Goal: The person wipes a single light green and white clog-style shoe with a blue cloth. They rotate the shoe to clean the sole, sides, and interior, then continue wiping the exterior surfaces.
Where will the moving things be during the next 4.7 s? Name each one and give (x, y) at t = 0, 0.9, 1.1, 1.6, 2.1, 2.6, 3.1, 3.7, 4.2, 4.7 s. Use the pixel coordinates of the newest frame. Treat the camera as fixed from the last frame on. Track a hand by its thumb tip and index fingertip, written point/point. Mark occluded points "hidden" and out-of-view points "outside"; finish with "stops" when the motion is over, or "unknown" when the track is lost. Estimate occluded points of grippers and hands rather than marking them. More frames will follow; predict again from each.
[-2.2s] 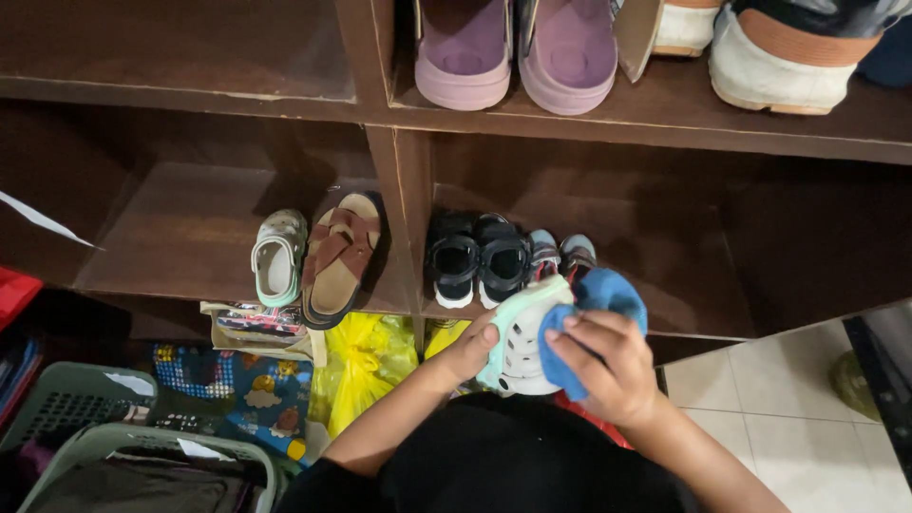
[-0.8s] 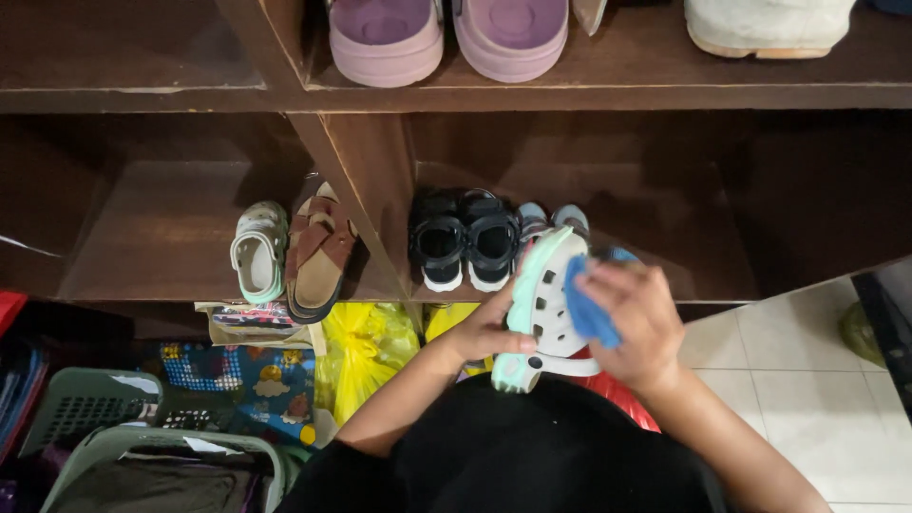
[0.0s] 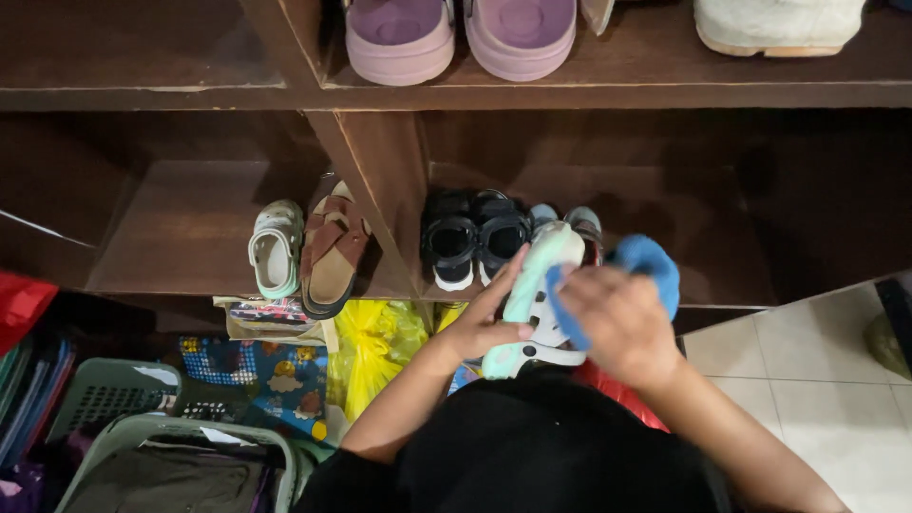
white and mint green clog: (536, 305) (514, 313) (509, 300) (505, 299) (496, 297) (476, 277) (483, 279) (480, 279) (474, 274) (477, 282)
blue cloth: (620, 285) (574, 303) (571, 308) (550, 310) (547, 314) (562, 329) (564, 305) (546, 313) (551, 302) (547, 317)
left hand: (529, 336)/(525, 251) (492, 331)/(531, 282) (482, 317)/(519, 281) (479, 319)/(504, 271) (478, 323)/(512, 276) (451, 293)/(506, 247) (473, 300)/(489, 255) (473, 303)/(494, 255) (468, 296)/(488, 241) (456, 318)/(491, 262)
right hand: (590, 322)/(558, 291) (560, 317)/(545, 303) (573, 315)/(548, 303) (558, 306)/(531, 302) (532, 325)/(511, 321) (554, 333)/(539, 328) (528, 357)/(503, 342) (550, 302)/(526, 290) (565, 298)/(538, 277) (557, 314)/(526, 299)

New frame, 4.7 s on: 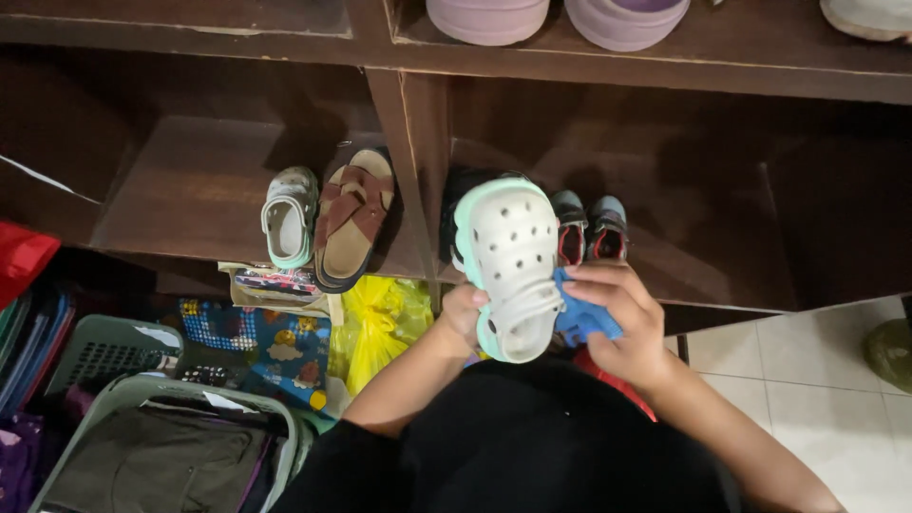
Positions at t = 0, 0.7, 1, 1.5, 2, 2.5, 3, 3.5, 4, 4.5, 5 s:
white and mint green clog: (510, 268) (523, 264) (516, 266) (501, 252) (517, 256) (521, 256) (532, 257) (527, 248) (492, 230) (502, 238) (505, 247)
blue cloth: (583, 309) (610, 284) (605, 294) (569, 346) (547, 326) (607, 306) (565, 324) (574, 357) (557, 341) (586, 311) (600, 314)
left hand: (486, 303)/(525, 248) (503, 275)/(547, 253) (495, 267)/(537, 245) (479, 253)/(517, 229) (496, 259)/(535, 252) (505, 263)/(534, 248) (514, 266)/(542, 247) (523, 264)/(518, 222) (496, 238)/(483, 200) (524, 261)/(519, 232) (542, 273)/(537, 233)
right hand: (592, 306)/(564, 289) (576, 313)/(556, 296) (574, 302)/(563, 291) (579, 337)/(547, 329) (542, 322)/(515, 320) (564, 304)/(539, 297) (580, 317)/(544, 304) (577, 342)/(550, 327) (568, 353)/(548, 330) (566, 325)/(541, 304) (573, 333)/(543, 306)

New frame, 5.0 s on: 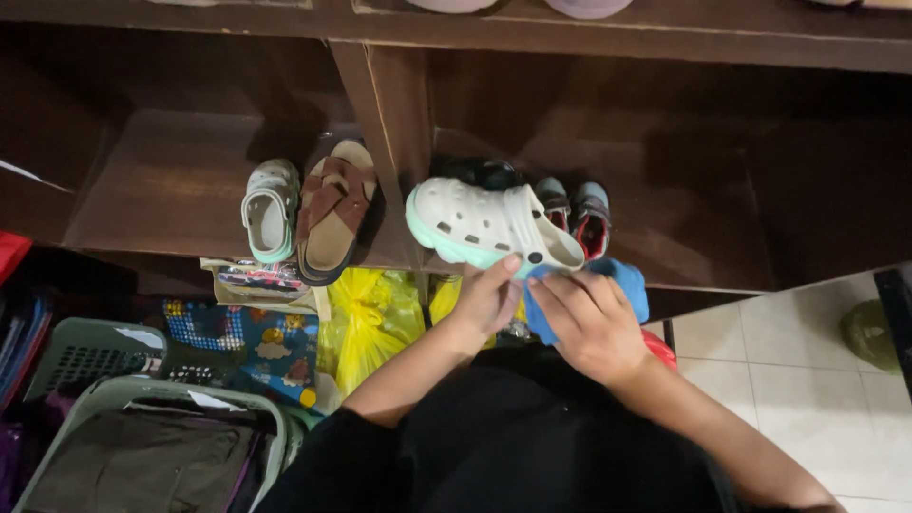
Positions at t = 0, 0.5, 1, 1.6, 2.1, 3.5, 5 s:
white and mint green clog: (492, 228) (504, 226) (515, 228) (523, 227) (530, 218) (560, 231) (546, 228)
blue cloth: (587, 292) (584, 303) (602, 314) (598, 311) (593, 304) (577, 314) (586, 306)
left hand: (529, 254)/(524, 213) (528, 254)/(532, 218) (531, 247)/(551, 221) (518, 238)/(562, 223) (515, 240)/(558, 223) (506, 232)/(550, 232) (513, 262)/(517, 218)
right hand: (561, 312)/(530, 286) (580, 311)/(562, 284) (619, 317)/(604, 289) (608, 303)/(593, 282) (603, 295)/(589, 272) (587, 303)/(570, 276) (577, 276)/(588, 262)

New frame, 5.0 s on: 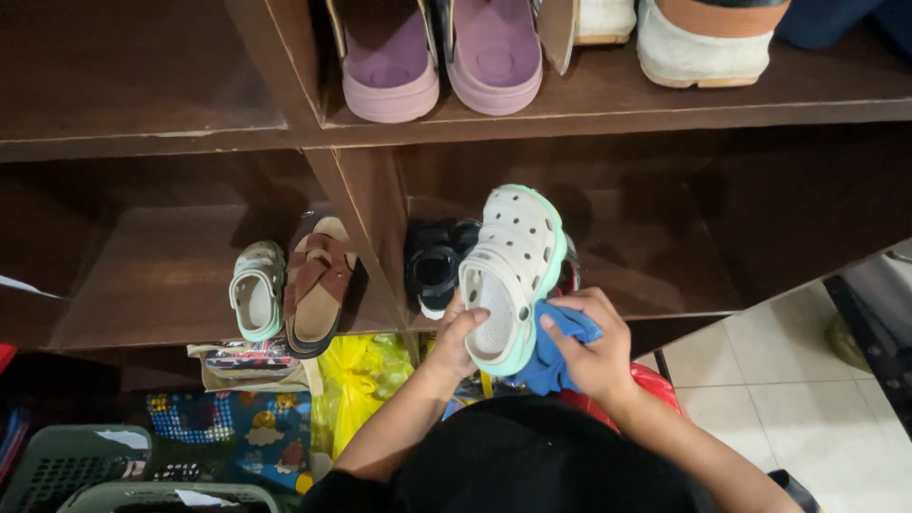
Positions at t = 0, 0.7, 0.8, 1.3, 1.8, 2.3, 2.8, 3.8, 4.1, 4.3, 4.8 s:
white and mint green clog: (512, 278) (503, 283) (502, 282) (520, 293) (525, 295) (519, 298) (520, 296) (537, 308) (545, 291) (547, 290) (555, 293)
blue cloth: (556, 345) (560, 321) (556, 330) (580, 316) (585, 312) (580, 311) (577, 317) (606, 301) (600, 315) (599, 320) (628, 305)
left hand: (486, 313)/(484, 272) (483, 320)/(481, 277) (481, 319)/(477, 276) (494, 329)/(488, 276) (493, 330)/(494, 286) (485, 334)/(486, 292) (475, 323)/(488, 272) (520, 331)/(506, 248) (510, 338)/(509, 236) (519, 291)/(516, 239) (535, 315)/(538, 238)
right hand: (543, 318)/(551, 304) (553, 292)/(561, 278) (542, 305)/(549, 290) (573, 289)/(584, 277) (580, 284)/(594, 276) (578, 282)/(591, 275) (571, 292)/(585, 282) (585, 284)/(593, 270) (583, 299)/(588, 285) (577, 309)/(583, 294) (617, 284)/(625, 270)

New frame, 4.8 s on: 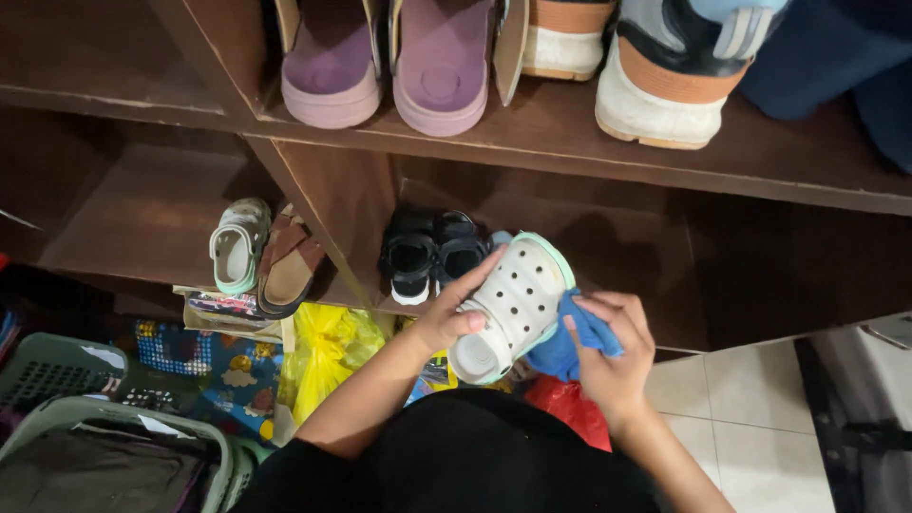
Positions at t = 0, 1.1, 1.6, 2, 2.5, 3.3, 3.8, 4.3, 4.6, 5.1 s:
white and mint green clog: (510, 308) (521, 338) (525, 326) (536, 326) (567, 358) (577, 378) (581, 379) (566, 333) (540, 331) (554, 359)
blue cloth: (574, 335) (606, 338) (607, 337) (604, 366) (652, 383) (662, 387) (664, 405) (593, 404) (598, 395) (639, 366)
left hand: (484, 327)/(506, 250) (495, 357)/(524, 282) (492, 345)/(521, 271) (499, 352)/(535, 272) (534, 375)/(575, 304) (539, 420)/(600, 354) (537, 420)/(603, 374) (539, 361)/(532, 258) (517, 318)/(541, 314) (535, 380)/(556, 306)
right hand: (569, 312)/(579, 300) (596, 310)/(603, 300) (596, 313)/(607, 299) (601, 339)/(609, 327) (644, 358)/(656, 348) (637, 360)/(643, 352) (639, 382)/(646, 374) (580, 385)/(586, 367) (588, 366)/(597, 355) (634, 338)/(645, 325)

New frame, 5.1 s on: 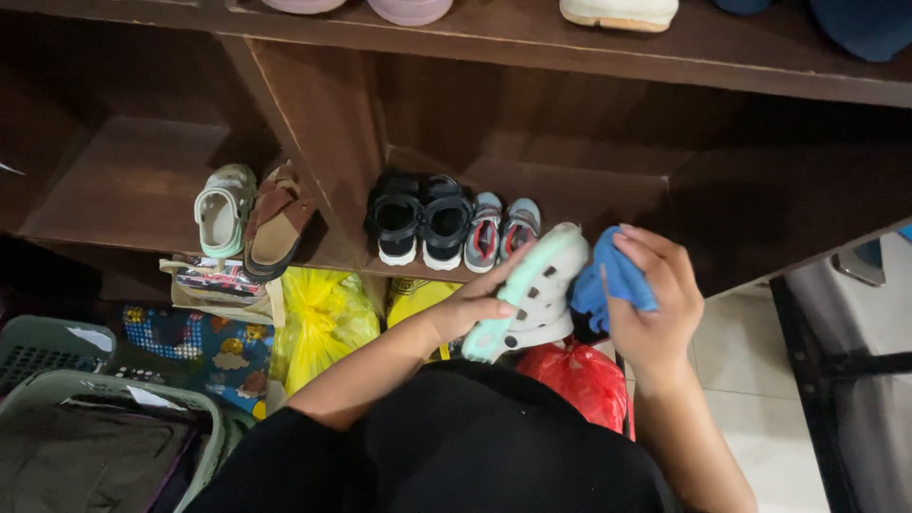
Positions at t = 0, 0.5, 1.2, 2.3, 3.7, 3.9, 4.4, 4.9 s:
blue cloth: (610, 279) (597, 296) (581, 284) (601, 270) (592, 304) (599, 305) (595, 307) (585, 293)
left hand: (515, 312)/(534, 245) (521, 320)/(531, 247) (527, 324)/(530, 245) (517, 333)/(531, 232) (512, 335)/(555, 242) (506, 335)/(556, 244) (512, 308)/(543, 264) (508, 305)/(536, 262)
right hand: (605, 255)/(614, 239) (587, 299)/(566, 270) (586, 271)/(579, 259) (601, 248)/(597, 242) (584, 301)/(578, 292) (602, 291)/(593, 284) (584, 303)/(581, 284) (553, 315)/(543, 300)

